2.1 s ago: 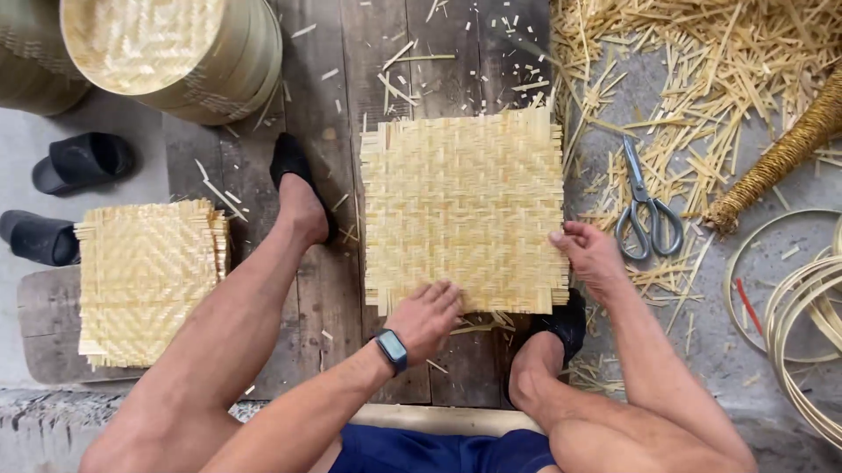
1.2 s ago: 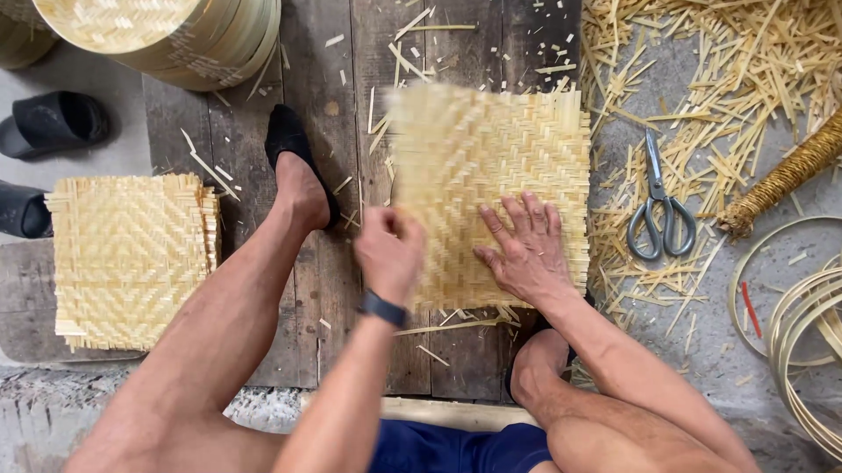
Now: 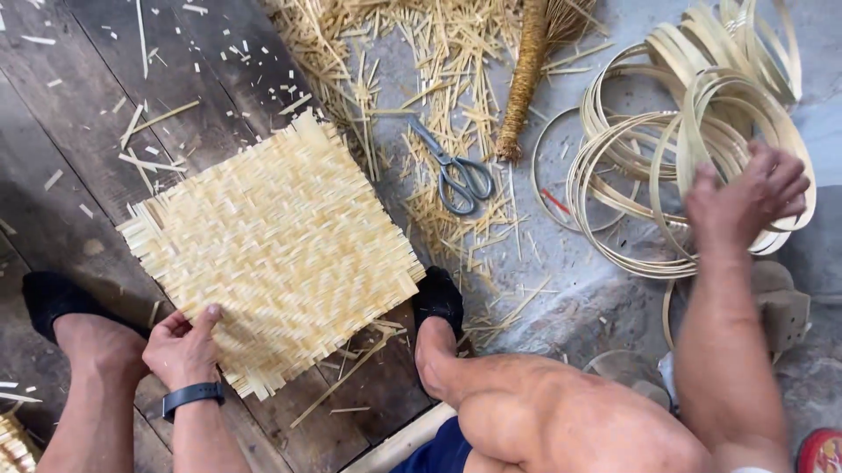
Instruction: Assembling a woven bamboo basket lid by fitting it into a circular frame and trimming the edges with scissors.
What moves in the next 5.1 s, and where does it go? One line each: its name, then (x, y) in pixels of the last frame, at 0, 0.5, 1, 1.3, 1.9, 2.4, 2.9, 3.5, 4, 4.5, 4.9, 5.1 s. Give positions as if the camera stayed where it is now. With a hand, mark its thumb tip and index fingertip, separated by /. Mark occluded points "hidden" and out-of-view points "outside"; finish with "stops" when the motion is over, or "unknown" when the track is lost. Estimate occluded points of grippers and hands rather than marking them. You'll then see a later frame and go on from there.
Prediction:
thin bamboo hoop: (737, 151) (721, 58) (413, 402) (395, 411) (339, 365) (263, 314) (263, 289) (254, 238) (265, 248) (267, 237) (272, 243) (279, 244)
left hand: (212, 306)/(188, 311) (252, 241)/(245, 225) (267, 335)/(301, 339) (215, 353)/(305, 386) (134, 364)/(232, 379) (42, 365)/(86, 400) (74, 359)/(122, 374) (127, 357)/(175, 363) (177, 305)/(156, 298) (186, 299)/(166, 290) (193, 302)/(186, 298) (200, 304)/(193, 305)
right hand: (706, 174)/(740, 153) (647, 187)/(641, 192) (312, 375)/(306, 312) (290, 398)/(302, 361) (267, 296)/(285, 253) (364, 182)/(339, 173) (368, 183)/(340, 159) (373, 157)/(353, 179) (346, 201)/(346, 189) (350, 197)/(350, 189) (350, 199)/(355, 190) (353, 202)/(356, 193)

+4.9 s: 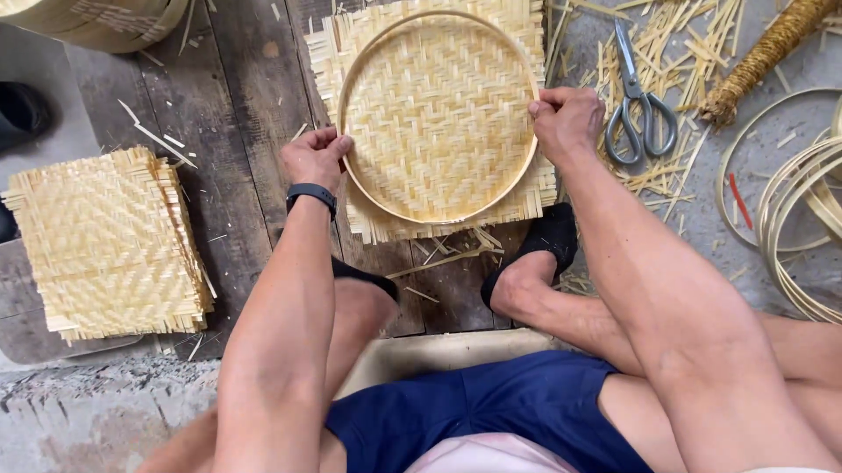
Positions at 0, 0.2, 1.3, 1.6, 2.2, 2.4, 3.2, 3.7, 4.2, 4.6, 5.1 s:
woven bamboo mat: (437, 118) (437, 118) (438, 95) (453, 92) (446, 89) (444, 114) (451, 139) (444, 146) (417, 147) (436, 124) (438, 97)
thin bamboo hoop: (438, 117) (444, 121) (445, 112) (461, 116) (450, 116) (446, 140) (449, 152) (444, 152) (417, 151) (435, 129) (437, 95)
left hand: (347, 140)/(341, 135) (350, 146)/(343, 144) (377, 59)/(349, 32) (434, 11)/(431, 8) (435, 7)/(434, 12) (435, 8)/(425, 38) (451, 16)/(429, 49) (373, 47)/(369, 84) (302, 93)/(323, 122) (294, 104)/(317, 127) (306, 79)/(336, 72)
right hand: (534, 105)/(543, 99) (534, 110)/(542, 103) (475, 154)/(495, 80) (426, 215)/(424, 154) (446, 39)/(453, 8) (452, 18)/(451, 21) (507, 47)/(507, 88) (516, 46)/(509, 93) (591, 49)/(578, 51) (680, 84)/(681, 90) (573, 85)/(535, 95)

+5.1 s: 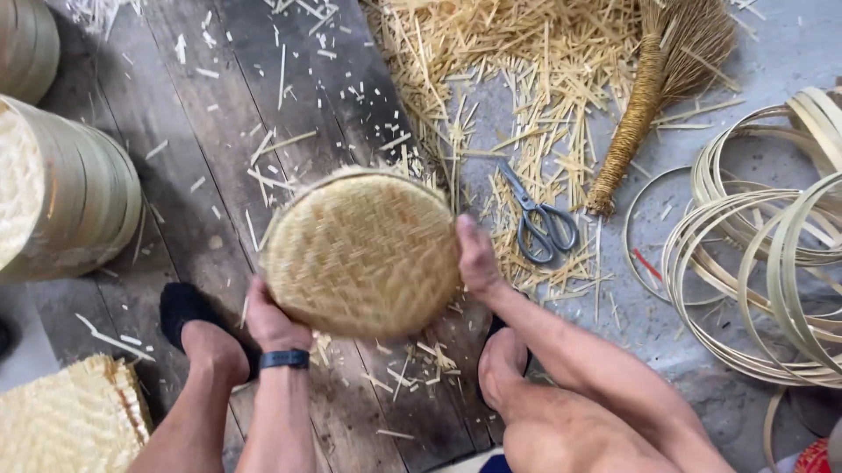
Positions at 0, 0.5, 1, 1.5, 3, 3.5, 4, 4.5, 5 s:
woven bamboo mat: (362, 255) (401, 252) (394, 261) (384, 255) (385, 263) (387, 262) (385, 256) (384, 255) (390, 263)
thin bamboo hoop: (362, 252) (401, 253) (392, 262) (384, 255) (386, 263) (388, 262) (386, 256) (385, 255) (390, 263)
gray metal scissors: (535, 217) (535, 217) (521, 215) (459, 221) (469, 208) (474, 208) (474, 203) (466, 203) (469, 211)
left hand: (252, 277)/(278, 259) (294, 254)/(315, 253) (421, 228)/(349, 227) (438, 249)/(370, 211) (420, 296)/(409, 238) (444, 269)/(388, 236) (433, 299)/(401, 239) (420, 320)/(409, 251) (438, 280)/(379, 239)
right hand: (463, 221)/(442, 228) (502, 230)/(497, 215) (527, 248)/(531, 236) (473, 241)/(495, 221) (490, 214)/(499, 207) (493, 210)/(504, 209) (492, 211)/(502, 203) (481, 213)/(495, 201) (483, 216)/(499, 203)

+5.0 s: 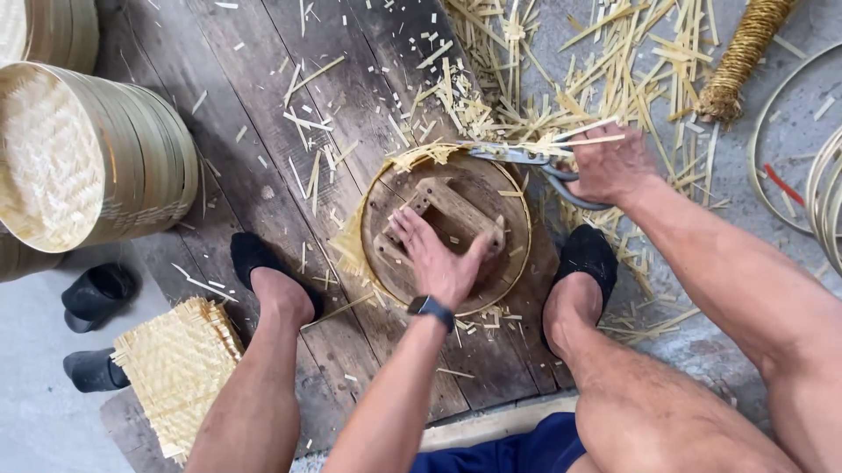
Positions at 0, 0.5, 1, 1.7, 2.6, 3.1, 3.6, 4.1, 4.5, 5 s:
woven bamboo mat: (443, 229) (438, 222) (441, 224) (444, 235) (445, 229) (445, 231) (445, 233) (444, 233) (448, 236) (453, 247)
thin bamboo hoop: (445, 229) (439, 222) (443, 224) (445, 235) (445, 229) (445, 231) (445, 233) (444, 233) (448, 236) (453, 247)
round wooden mold: (445, 230) (439, 223) (441, 227) (444, 238) (445, 230) (445, 232) (444, 234) (444, 234) (446, 236) (452, 247)
gray metal scissors: (542, 160) (543, 148) (541, 149) (505, 158) (497, 152) (521, 150) (543, 157) (533, 154) (517, 150) (537, 181)
left hand: (500, 248)/(430, 202) (495, 233)/(423, 192) (490, 259)/(448, 191) (469, 289)/(471, 216) (502, 258)/(445, 207) (489, 281)/(457, 213) (468, 297)/(463, 225) (448, 302)/(466, 236) (456, 307)/(465, 240) (482, 312)/(466, 242)
right hand: (563, 163)/(586, 144) (567, 161)/(586, 149) (561, 148)/(583, 136) (537, 157)/(552, 141) (523, 149)/(549, 130) (545, 160)/(570, 131) (576, 163)/(584, 151) (563, 160)/(579, 150) (548, 152)/(563, 144) (550, 204)/(577, 166)

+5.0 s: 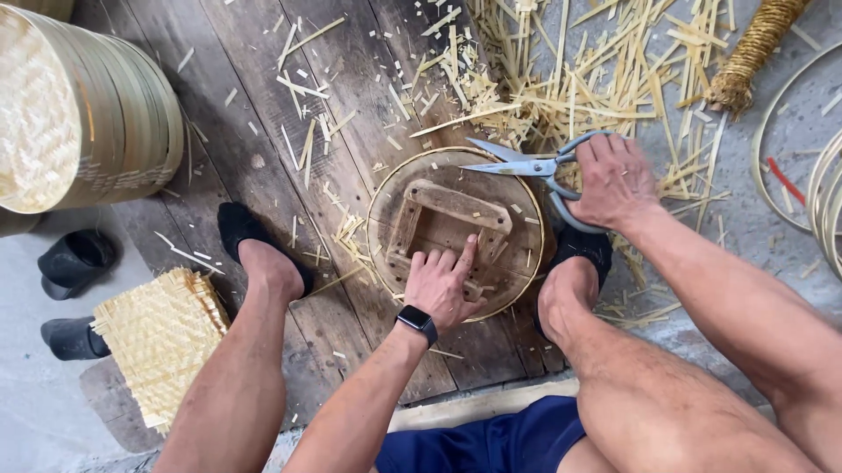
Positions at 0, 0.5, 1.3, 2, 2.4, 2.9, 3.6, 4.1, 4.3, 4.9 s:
woven bamboo mat: (455, 234) (464, 232) (464, 238) (456, 235) (455, 232) (452, 198) (355, 215) (399, 235) (374, 208) outside
thin bamboo hoop: (455, 234) (465, 232) (464, 238) (455, 235) (455, 232) (451, 199) (381, 222) (398, 236) (373, 209) outside
round wooden mold: (454, 234) (462, 236) (461, 242) (459, 235) (460, 227) (456, 193) (420, 205) (570, 234) (580, 253) (491, 224)
gray metal scissors: (546, 168) (632, 124) (637, 152) stops
left hand: (483, 301)/(469, 230) (463, 152)/(452, 147) (463, 158)/(446, 157) (383, 231)/(378, 230) (384, 243)/(378, 240) (448, 275)/(435, 279) (367, 281)/(350, 245) (404, 293)/(415, 283) (394, 262)/(402, 251) (228, 324)/(208, 305)
right hand: (557, 193)/(587, 154) (619, 168)/(660, 140) (535, 217)/(547, 210) (537, 229)/(548, 219) (540, 214)/(546, 203) (541, 219)/(552, 217) (417, 242)/(409, 203) (652, 233)/(622, 215) (663, 238)/(634, 218) (590, 180)/(551, 181)

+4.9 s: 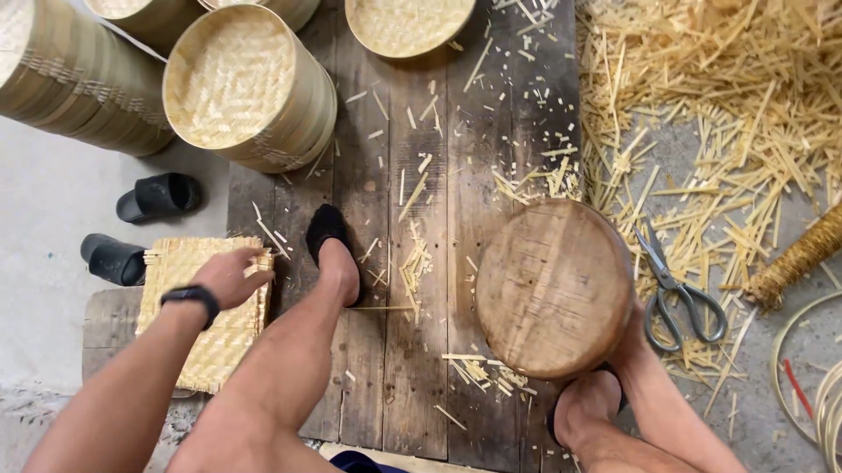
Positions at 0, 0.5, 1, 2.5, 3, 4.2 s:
round wooden mold: (554, 289) (554, 270) (493, 257) stops
woven bamboo mat: (201, 313) (201, 313) (186, 301) (172, 312) (193, 301) (523, 266)
left hand: (272, 276)/(259, 252) (294, 306)/(280, 306) (279, 312)/(265, 316) (276, 303)/(277, 304) (327, 331)/(282, 300) (470, 352)/(491, 331)
right hand: (630, 294)/(596, 283) (645, 302)/(624, 291) (608, 328)/(599, 343) (621, 317)/(613, 325) (628, 313)/(619, 320) (625, 275)/(609, 269)

